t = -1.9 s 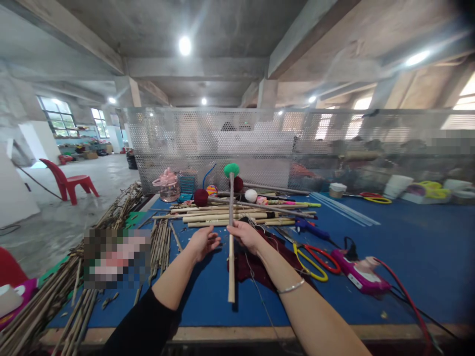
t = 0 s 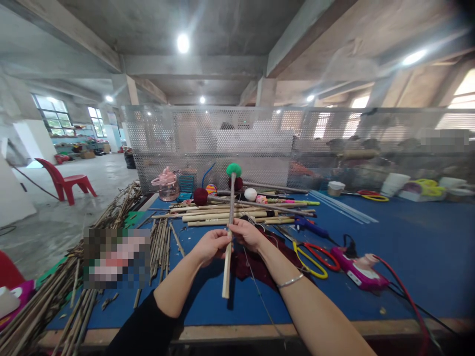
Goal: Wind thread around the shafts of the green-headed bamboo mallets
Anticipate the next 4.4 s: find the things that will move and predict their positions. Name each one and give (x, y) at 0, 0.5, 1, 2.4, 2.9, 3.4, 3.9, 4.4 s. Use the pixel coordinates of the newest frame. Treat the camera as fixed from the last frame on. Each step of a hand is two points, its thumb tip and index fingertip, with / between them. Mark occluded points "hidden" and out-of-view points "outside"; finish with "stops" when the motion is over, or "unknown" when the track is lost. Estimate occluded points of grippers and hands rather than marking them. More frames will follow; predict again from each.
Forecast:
green-headed bamboo mallet: (231, 225) (237, 215) (236, 218) (232, 220) (231, 221) (230, 225) (227, 230) (226, 231)
right hand: (229, 225)/(231, 229) (229, 227)/(233, 227) (230, 225)/(232, 225) (227, 229)/(229, 229) (227, 229)/(229, 229) (227, 228)/(229, 230) (224, 230)/(228, 235) (224, 230)/(224, 235)

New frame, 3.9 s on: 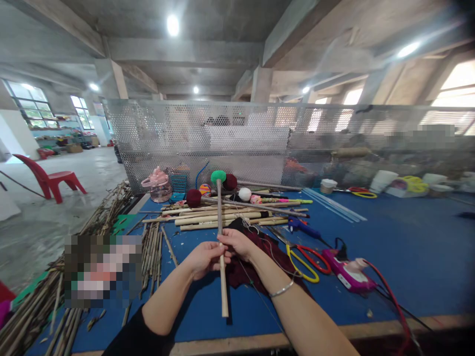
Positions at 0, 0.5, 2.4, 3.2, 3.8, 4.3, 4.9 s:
green-headed bamboo mallet: (220, 237) (219, 238) (207, 229) stops
thin grey thread: (252, 284) (253, 284) (275, 275) (256, 234) (236, 253) (262, 273) (240, 240)
left hand: (229, 246)/(228, 251) (229, 249)/(226, 254) (212, 234)/(208, 241) stops
right hand: (218, 237)/(222, 242) (218, 237)/(217, 241) (310, 320)/(301, 314) (225, 153)/(222, 157) (270, 195)/(286, 205) (320, 271)/(317, 255) (228, 205)/(232, 203)

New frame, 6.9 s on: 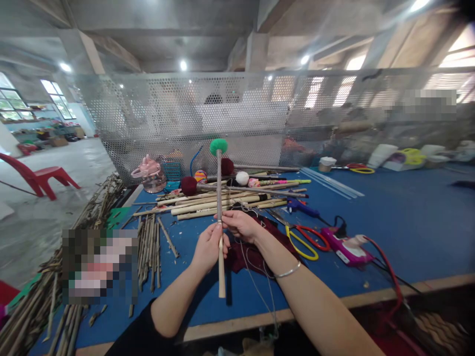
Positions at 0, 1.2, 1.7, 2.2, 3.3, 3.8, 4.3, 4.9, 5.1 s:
green-headed bamboo mallet: (220, 215) (221, 212) (223, 213) (222, 213) (221, 219) (222, 221) (234, 206) (237, 197) (234, 203)
thin grey thread: (256, 265) (254, 268) (250, 263) (248, 263) (248, 265) (249, 267) (258, 262) (255, 239) (256, 246)
dark red-headed mallet: (256, 168) (256, 168) (256, 168) (256, 168) (256, 168) (256, 168) (256, 168) (256, 166) (240, 164)
left hand: (222, 225)/(227, 228) (230, 237)/(226, 237) (231, 240)/(225, 239) (230, 240)/(227, 236) (229, 238)/(229, 237) (230, 238)/(225, 239) (220, 193)/(217, 188) (231, 170)/(229, 157) (213, 170)/(211, 155)
right hand: (221, 218)/(218, 220) (217, 222)/(220, 222) (217, 222)/(221, 222) (218, 222)/(219, 221) (222, 224)/(221, 222) (219, 226)/(220, 223) (229, 215)/(229, 214) stops

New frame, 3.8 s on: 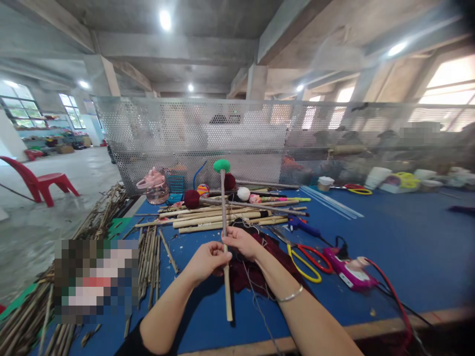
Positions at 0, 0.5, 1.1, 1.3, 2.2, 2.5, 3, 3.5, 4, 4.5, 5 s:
green-headed bamboo mallet: (225, 235) (238, 221) (240, 212) (237, 218) (225, 236) stops
thin grey thread: (252, 286) (260, 281) (258, 256) (258, 264) (256, 296) (254, 292) (255, 293) (255, 294) (254, 293) (252, 290) (252, 289)
dark red-headed mallet: (258, 184) (258, 184) (257, 182) (242, 180) (236, 188) stops
left hand: (233, 254)/(227, 255) (223, 207)/(221, 203) (234, 185)/(232, 173) (216, 184)/(214, 170) (237, 257)/(228, 258) (235, 256)/(231, 259) (235, 255)/(227, 257) (234, 257)/(226, 258) (234, 254)/(226, 256) (234, 252)/(230, 257) (235, 253)/(232, 256)
right hand: (222, 240)/(223, 238) (232, 230)/(232, 229) (233, 226)/(231, 226) (231, 229)/(229, 229) (222, 242)/(225, 243) (221, 242)/(224, 245) (221, 244)/(223, 246) (221, 246)/(223, 248) (222, 244)/(225, 247) stops

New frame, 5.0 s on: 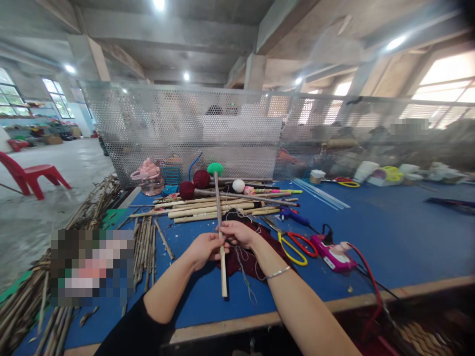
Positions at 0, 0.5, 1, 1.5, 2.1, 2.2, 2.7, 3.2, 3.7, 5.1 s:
green-headed bamboo mallet: (220, 225) (216, 221) (206, 217) (205, 218) (206, 216) (206, 218) (206, 218) (207, 218) (210, 218) (220, 221)
thin grey thread: (243, 272) (241, 261) hidden hidden (247, 244) (247, 243) (249, 246) (265, 259) (242, 261) (242, 258)
left hand: (228, 240)/(225, 243) (220, 232)/(219, 230) (210, 224)/(209, 227) (210, 226)/(209, 230) (210, 227)/(209, 230) (209, 228)/(209, 230) (209, 228)/(209, 230) (210, 229)/(210, 227) (214, 226)/(213, 227) (224, 235)/(223, 238)

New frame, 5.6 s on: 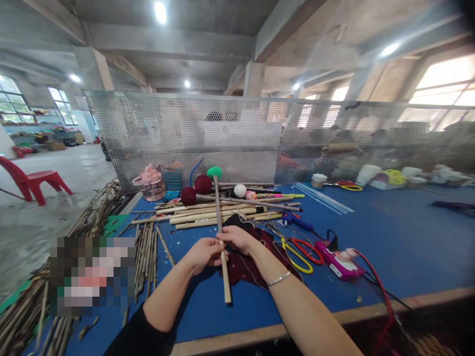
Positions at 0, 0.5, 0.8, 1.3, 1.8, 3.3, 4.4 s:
thin grey thread: (249, 267) (251, 267) (251, 268) (253, 268) (253, 267) (259, 248) (263, 248)

